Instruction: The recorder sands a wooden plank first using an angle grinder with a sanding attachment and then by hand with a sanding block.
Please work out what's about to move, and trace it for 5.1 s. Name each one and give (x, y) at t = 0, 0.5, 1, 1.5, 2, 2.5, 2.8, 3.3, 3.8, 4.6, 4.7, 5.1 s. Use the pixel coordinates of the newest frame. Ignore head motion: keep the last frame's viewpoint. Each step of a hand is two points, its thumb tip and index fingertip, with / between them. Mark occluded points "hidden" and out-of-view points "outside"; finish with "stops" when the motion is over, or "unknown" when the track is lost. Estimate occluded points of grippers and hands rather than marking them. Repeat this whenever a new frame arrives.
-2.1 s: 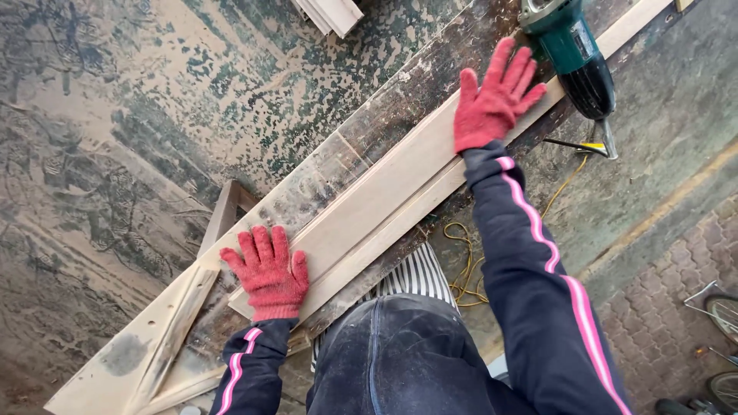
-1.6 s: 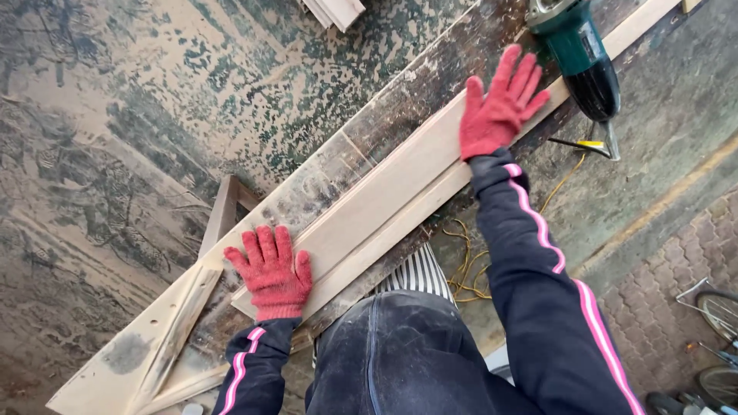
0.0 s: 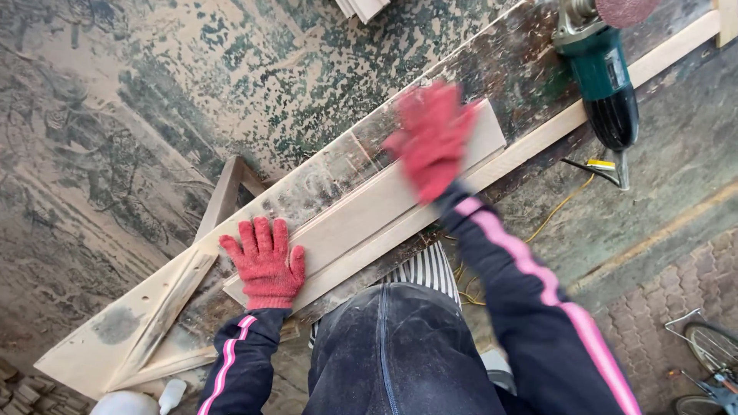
small gray-white sanding block: hidden hidden hidden (388, 119) (419, 88) (410, 108) (400, 111) (419, 100) (305, 232) (320, 245) (320, 231) (331, 236)
left hand: (301, 246)/(281, 219) (298, 245)/(279, 219) (295, 244)/(279, 220) (300, 246)/(278, 217) (301, 243)/(279, 215) (300, 245)/(280, 217) (299, 243)/(280, 220) (298, 241)/(280, 218) (299, 244)/(278, 221) (298, 265)/(280, 250) stops
right hand: (421, 133)/(436, 94) (424, 101)/(444, 60) (436, 103)/(468, 61) (363, 118)/(395, 64) (393, 86)/(439, 33) (376, 107)/(416, 58) (371, 107)/(401, 49) (403, 86)/(443, 34) (286, 235)/(289, 209) (329, 270)/(318, 241) (336, 246)/(323, 230) (342, 232)/(332, 220)

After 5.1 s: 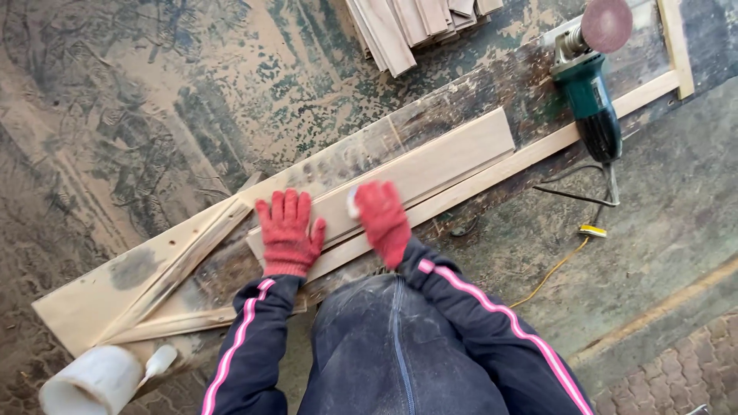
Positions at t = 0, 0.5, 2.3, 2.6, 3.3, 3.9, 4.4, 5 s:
small gray-white sanding block: (355, 202) (403, 173) (346, 227) (344, 221) (346, 219) (406, 183) (408, 186) hidden
left hand: (324, 221)/(307, 194) (325, 216)/(308, 191) (317, 219)/(301, 193) (314, 218)/(298, 193) (311, 217)/(296, 192) (287, 207)/(281, 192) (284, 205)/(277, 185) (282, 206)/(273, 186)
right hand: (365, 201)/(359, 185) (409, 169)/(407, 156) (337, 256)/(338, 220) (321, 260)/(329, 222) (349, 234)/(346, 213) (388, 163)/(416, 175) (393, 171)/(421, 184) (339, 225)/(366, 216)

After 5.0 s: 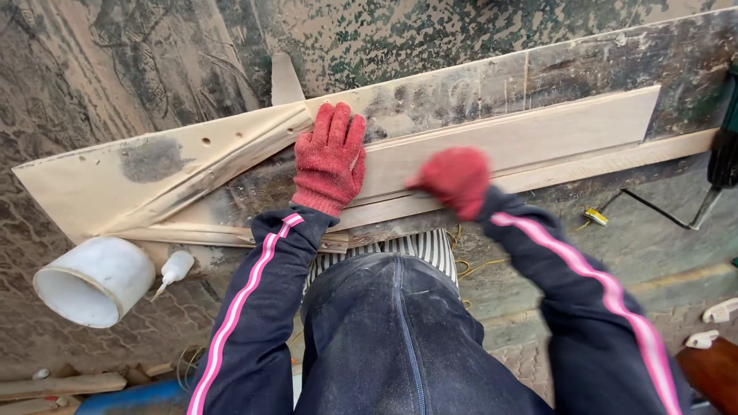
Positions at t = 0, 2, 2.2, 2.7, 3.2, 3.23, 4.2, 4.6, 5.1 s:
small gray-white sanding block: hidden (466, 131) hidden hidden hidden hidden (552, 164) (486, 167) (546, 189)
left hand: (360, 142)/(362, 114) (343, 154)/(353, 118) (338, 152)/(350, 118) (337, 154)/(352, 121) (338, 155)/(354, 118) (338, 156)/(354, 118) (353, 156)/(382, 124) (354, 164)/(380, 137) (355, 163)/(371, 140)
right hand: (409, 180)/(443, 178) (458, 105)/(489, 110) (352, 129)/(376, 118) (406, 120)/(420, 113) (448, 97)/(490, 90) (415, 107)/(452, 97) (554, 137)/(578, 141) (475, 147)/(513, 144) (574, 199)/(581, 167)

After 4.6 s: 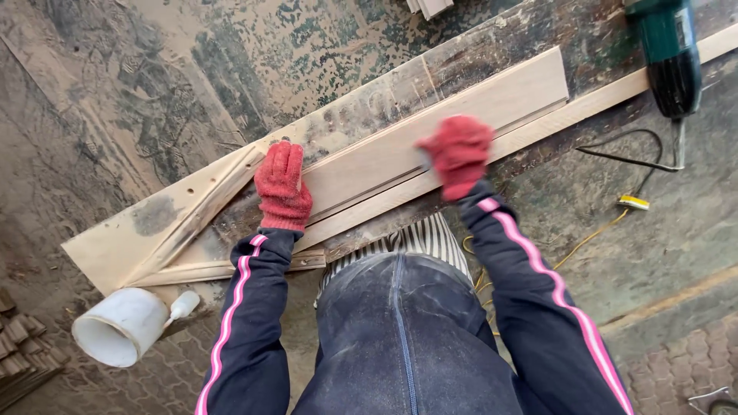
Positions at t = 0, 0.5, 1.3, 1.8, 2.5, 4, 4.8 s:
small gray-white sanding block: (426, 156) (478, 158) (425, 144) (455, 131) hidden hidden (479, 128)
left hand: (297, 174)/(303, 145) (303, 176)/(302, 151) (329, 166)/(323, 143) (330, 169)/(324, 145) (340, 166)/(333, 143) (337, 166)/(331, 142) (335, 166)/(327, 141)
right hand: (409, 141)/(443, 130) (509, 160)/(496, 127) (422, 152)/(420, 140) (441, 147)/(446, 139) (421, 117)/(431, 107) (481, 95)/(495, 78) (472, 132)/(495, 106)

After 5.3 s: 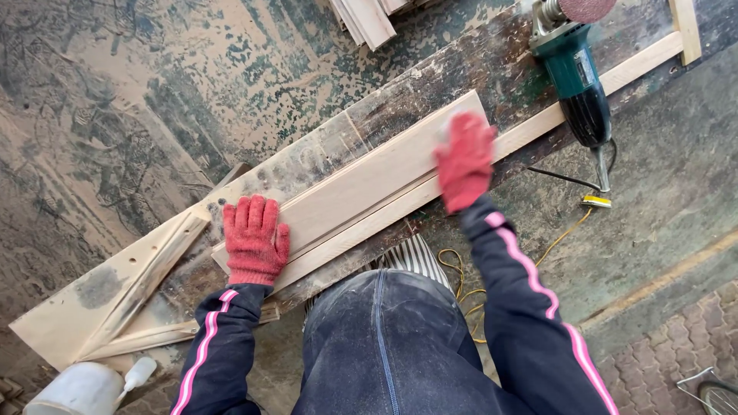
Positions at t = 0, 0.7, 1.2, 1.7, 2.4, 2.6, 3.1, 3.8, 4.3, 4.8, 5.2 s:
small gray-white sanding block: (445, 138) (458, 118) hidden hidden hidden hidden (262, 270) (269, 274) (275, 275) (281, 276) (286, 277)
left hand: (286, 223)/(276, 200) (261, 235)/(233, 222) (254, 275)/(234, 272) (249, 283)/(219, 258) (245, 279)/(218, 255) (245, 282)/(217, 258) (247, 278)/(216, 254) (250, 281)/(221, 256) (252, 279)/(222, 255) (255, 280)/(229, 255) (262, 289)/(235, 258)
right hand: (432, 145)/(450, 114) (438, 142)/(466, 104) (277, 275)/(273, 235) (298, 237)/(301, 205) (263, 290)/(245, 260) (309, 260)/(296, 231) (288, 295)/(268, 271) (289, 301)/(270, 277) (276, 304)/(254, 284) (276, 310)/(261, 286) (303, 302)/(287, 280)

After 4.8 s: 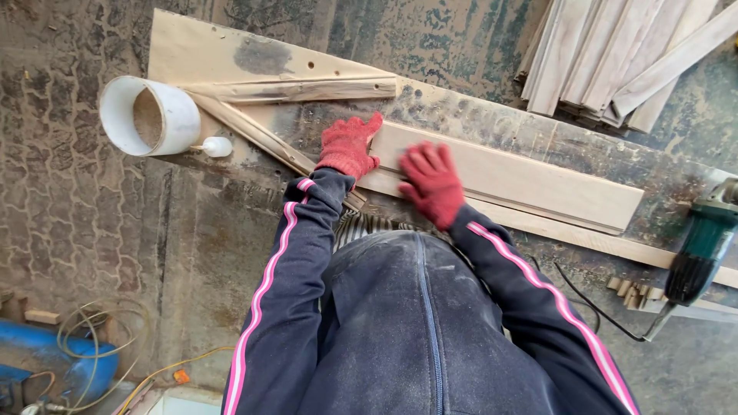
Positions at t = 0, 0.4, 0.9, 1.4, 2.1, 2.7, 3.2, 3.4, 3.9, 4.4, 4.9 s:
small gray-white sanding block: (431, 166) (438, 169) (430, 169) (432, 168) (427, 155) (423, 144) (416, 144) (475, 165) (423, 144) (422, 145) (428, 133)
right hand: (397, 188)/(402, 160) (428, 201)/(431, 173) (421, 196)/(422, 170) (410, 197)/(410, 172) (457, 204)/(464, 179) (387, 183)/(381, 161) (382, 183)/(375, 162) (433, 200)/(434, 173) (385, 182)/(383, 157) (382, 181)/(379, 157) (381, 160)/(389, 133)

